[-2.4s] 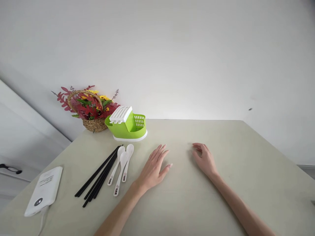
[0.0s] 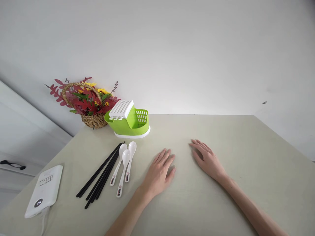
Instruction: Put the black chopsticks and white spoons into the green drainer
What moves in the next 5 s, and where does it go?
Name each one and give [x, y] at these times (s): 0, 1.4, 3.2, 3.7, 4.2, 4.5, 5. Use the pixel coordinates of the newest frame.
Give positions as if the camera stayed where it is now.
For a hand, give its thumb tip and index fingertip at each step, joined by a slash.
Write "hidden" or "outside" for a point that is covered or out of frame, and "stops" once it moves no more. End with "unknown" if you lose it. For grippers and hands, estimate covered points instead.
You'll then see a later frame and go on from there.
left hand: [174, 169]/[177, 157] [177, 177]/[180, 163] unknown

